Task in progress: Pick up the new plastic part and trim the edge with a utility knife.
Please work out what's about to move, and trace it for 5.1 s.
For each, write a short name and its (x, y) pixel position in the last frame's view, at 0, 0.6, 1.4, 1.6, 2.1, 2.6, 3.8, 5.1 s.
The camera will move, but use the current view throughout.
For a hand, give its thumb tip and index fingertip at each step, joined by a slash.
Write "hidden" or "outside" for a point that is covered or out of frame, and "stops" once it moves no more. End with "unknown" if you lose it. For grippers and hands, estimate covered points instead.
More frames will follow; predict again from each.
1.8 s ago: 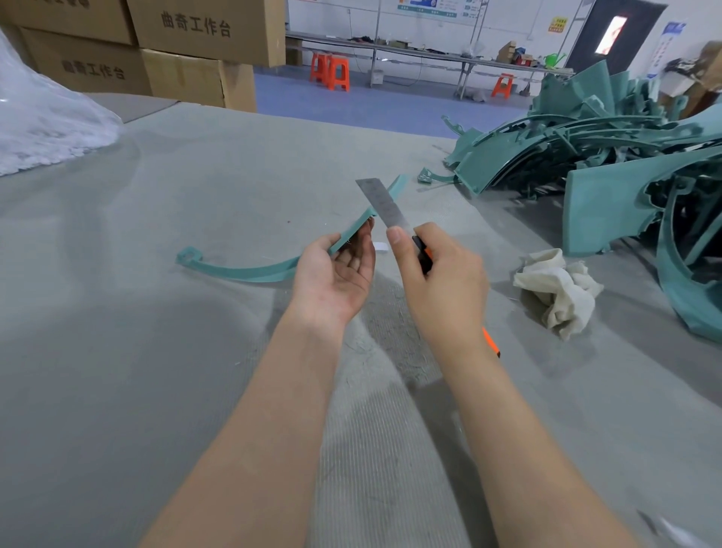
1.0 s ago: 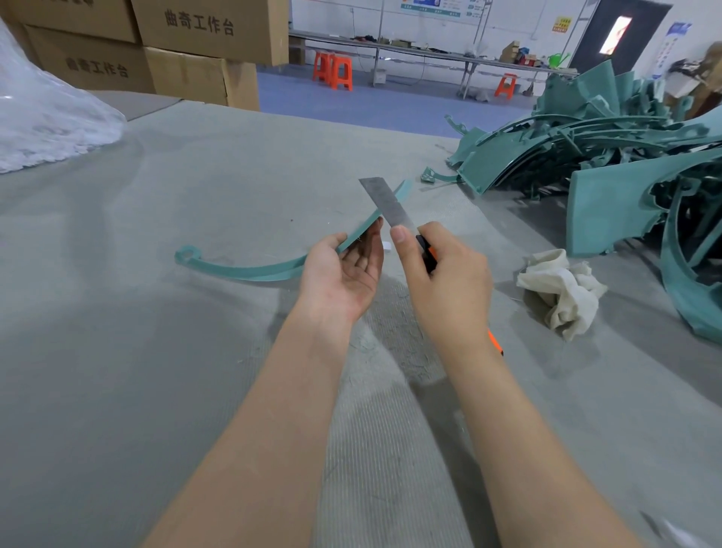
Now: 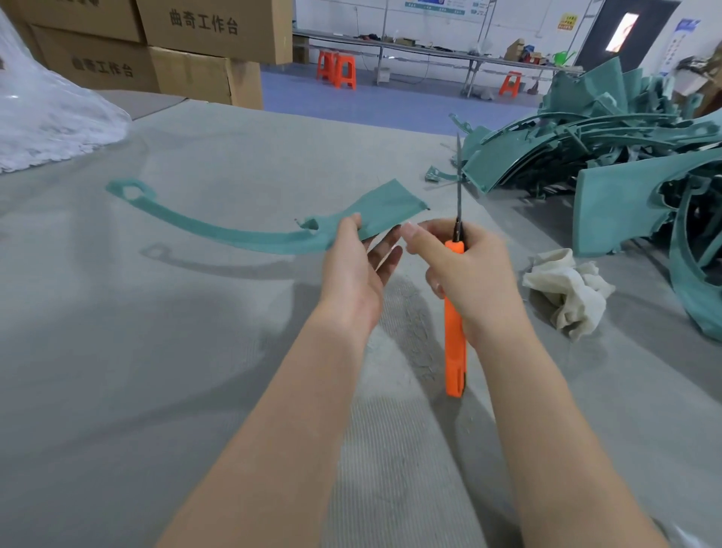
curved teal plastic part: (312, 240) (321, 230) (328, 231) (336, 231) (325, 231) (327, 229) (328, 229) (360, 241)
orange utility knife: (456, 266) (454, 284) (448, 291) (449, 290) (466, 282) (476, 279) (463, 286) (469, 289)
left hand: (360, 219)/(378, 211) (368, 209)/(378, 200) (372, 215)/(384, 204) (379, 218)/(390, 212) (365, 213)/(363, 202) (367, 214)/(367, 202) (367, 218)/(367, 206) (397, 236)/(403, 225)
right hand: (405, 221)/(414, 238) (422, 232)/(421, 241) (410, 238)/(416, 241) (411, 235)/(420, 245) (436, 232)/(429, 237) (455, 234)/(460, 237) (431, 239)/(426, 244) (460, 216)/(445, 239)

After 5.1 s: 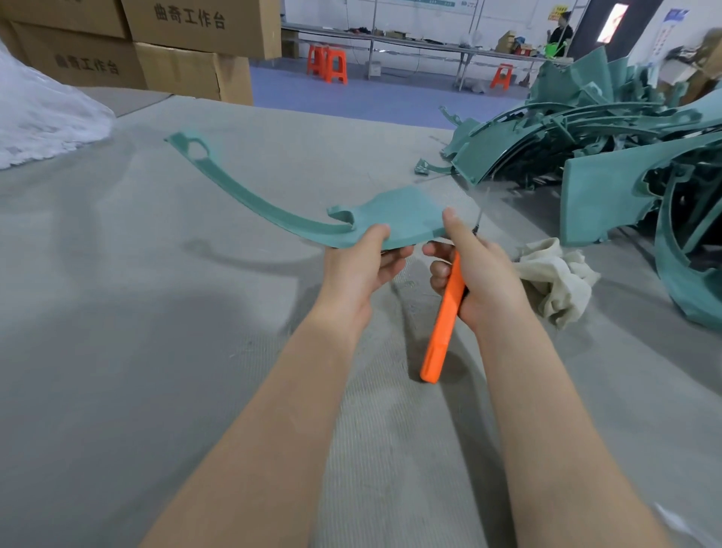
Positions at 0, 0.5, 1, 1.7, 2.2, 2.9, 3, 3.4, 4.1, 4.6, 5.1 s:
curved teal plastic part: (347, 234) (312, 248) (313, 248) (313, 258) (306, 256) (308, 255) (307, 255) (303, 255) (302, 253) (299, 258) (292, 263)
orange utility knife: (457, 279) (459, 227) (451, 232) (449, 237) (415, 251) (438, 241) (437, 241) (414, 252) (421, 249) (412, 254) (395, 264)
left hand: (384, 228)/(390, 217) (364, 229)/(378, 224) (369, 229)/(381, 229) (374, 233)/(387, 228) (364, 233)/(367, 232) (364, 236)/(373, 231) (364, 236)/(371, 230) (361, 232)/(366, 230) (358, 232)/(370, 225) (356, 235)/(367, 229) (349, 228)/(378, 220)
right hand: (446, 207)/(432, 230) (439, 200)/(463, 244) (433, 203)/(452, 250) (419, 212)/(448, 253) (378, 233)/(414, 267) (406, 219)/(441, 259) (407, 219)/(442, 259) (379, 231)/(411, 266) (385, 230)/(423, 266) (376, 236)/(414, 270) (356, 250)/(390, 276)

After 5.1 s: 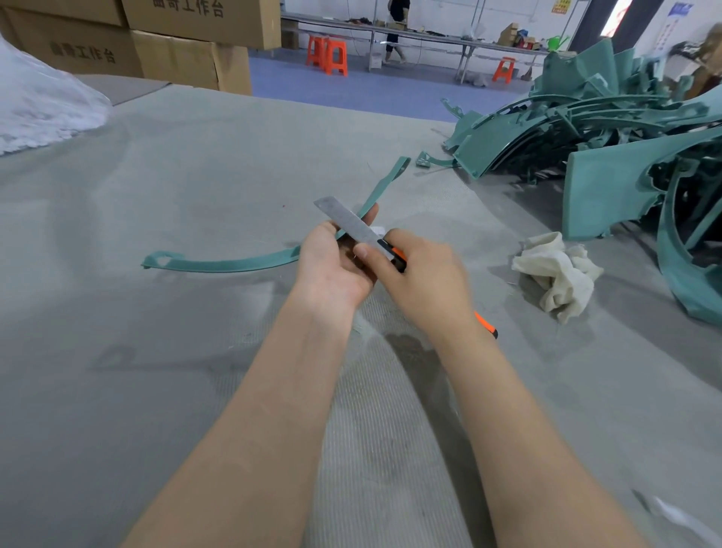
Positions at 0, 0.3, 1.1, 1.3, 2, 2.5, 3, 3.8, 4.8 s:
curved teal plastic part: (291, 254) (303, 236) (414, 255) (398, 256) (332, 242) (326, 242) (320, 241) (326, 241) (307, 237)
orange utility knife: (396, 256) (423, 238) (470, 268) (461, 267) (427, 231) (411, 236) (395, 245) (413, 240) (374, 258)
left hand: (349, 219)/(379, 211) (345, 218)/(355, 216) (416, 212)/(439, 224) (393, 219)/(417, 221) (373, 203)/(376, 201) (366, 209)/(363, 205) (355, 212)/(352, 208) (365, 209)/(362, 209) (340, 210)/(344, 201)
right hand: (356, 242)/(391, 268) (383, 216)/(400, 250) (441, 225)/(446, 213) (448, 201)/(446, 216) (418, 201)/(421, 249) (395, 212)/(407, 261) (381, 221)/(396, 267) (395, 211)/(408, 260) (347, 238)/(368, 281)

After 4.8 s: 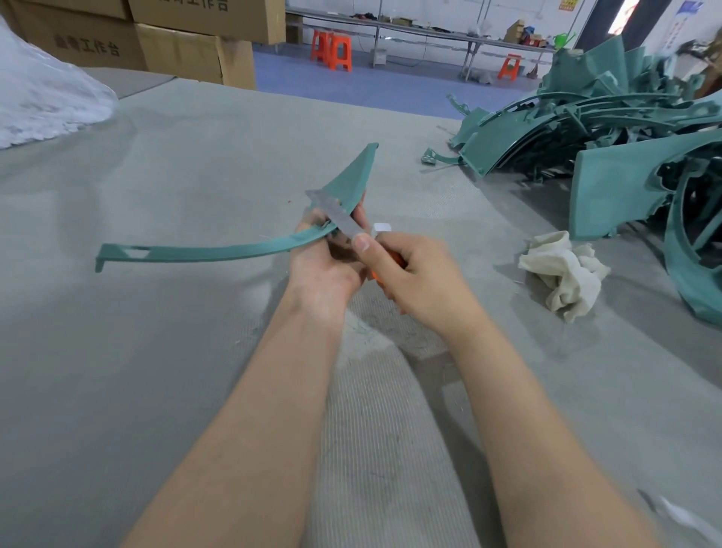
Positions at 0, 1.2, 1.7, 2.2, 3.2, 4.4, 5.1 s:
curved teal plastic part: (314, 233) (374, 246) (373, 244) (381, 219) (352, 240) (320, 246) (299, 250)
orange utility knife: (381, 254) (452, 265) (465, 256) (434, 271) (442, 232) (387, 256) (358, 271)
left hand: (347, 206)/(352, 196) (388, 197)/(398, 193) (381, 199)/(381, 193) (373, 189)/(375, 187) (378, 196)/(378, 192) (336, 196)/(339, 207) (305, 205)/(324, 196)
right hand: (355, 234)/(376, 277) (422, 218)/(425, 229) (440, 228)/(440, 224) (380, 238)/(395, 245) (413, 204)/(441, 252) (347, 243)/(388, 276) (308, 262)/(323, 296)

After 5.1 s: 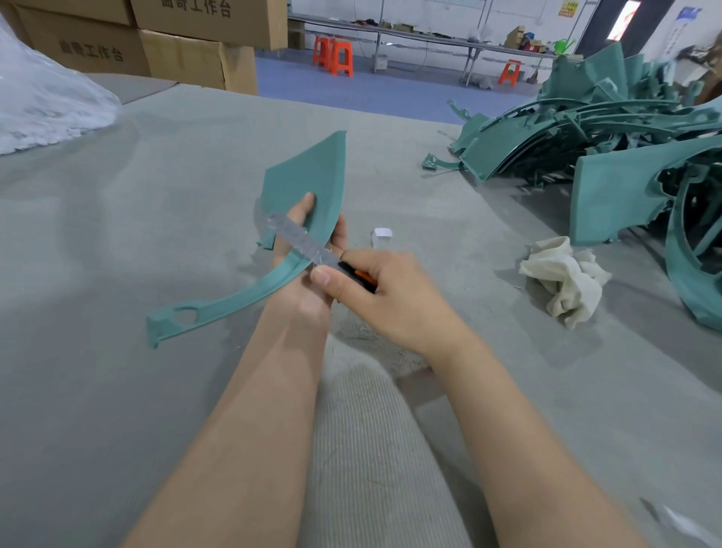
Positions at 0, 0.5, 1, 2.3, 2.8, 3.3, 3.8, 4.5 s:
curved teal plastic part: (300, 255) (310, 245) (318, 235) (362, 219) (353, 225) (356, 233) (350, 229) (332, 222)
orange utility knife: (359, 277) (329, 293) (401, 280) (424, 267) (402, 276) (398, 277) (397, 278) (380, 292)
right hand: (309, 268)/(324, 303) (280, 291)/(331, 316) (365, 230)/(382, 280) (411, 207)/(409, 272) (384, 225)/(396, 283) (381, 225)/(393, 285) (379, 223)/(387, 284) (356, 242)/(376, 298)

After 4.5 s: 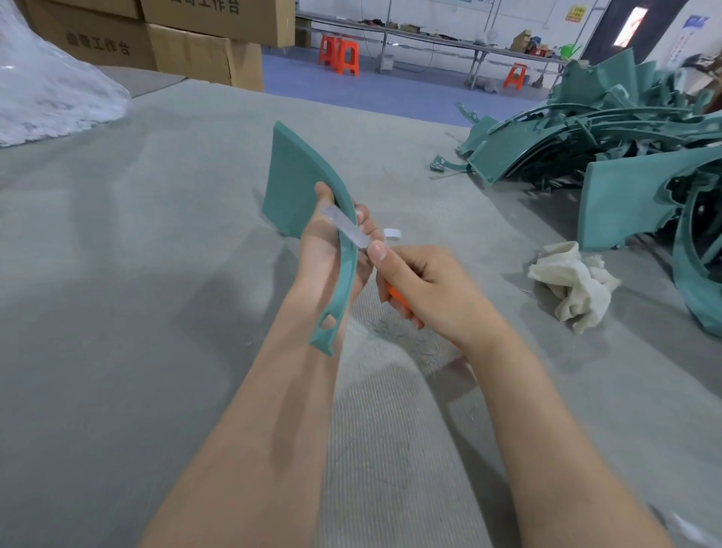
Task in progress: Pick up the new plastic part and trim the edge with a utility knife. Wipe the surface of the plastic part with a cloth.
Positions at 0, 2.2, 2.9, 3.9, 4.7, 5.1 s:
curved teal plastic part: (344, 220) (397, 188) (451, 243) (382, 189) (395, 203) (371, 200)
orange utility knife: (396, 292) (503, 325) stops
crumpled off-white cloth: (575, 284) (435, 230) (528, 217) (479, 249) (479, 230) (433, 219)
left hand: (325, 181)/(351, 210) (402, 204)/(411, 224) (439, 260)/(443, 288) (405, 195)/(408, 179) (414, 183)/(439, 186) (391, 181)/(417, 177)
right hand: (371, 242)/(388, 298) (405, 244)/(406, 224) (553, 203)/(533, 202) (497, 217)/(490, 225) (480, 222)/(468, 218) (432, 222)/(418, 203)

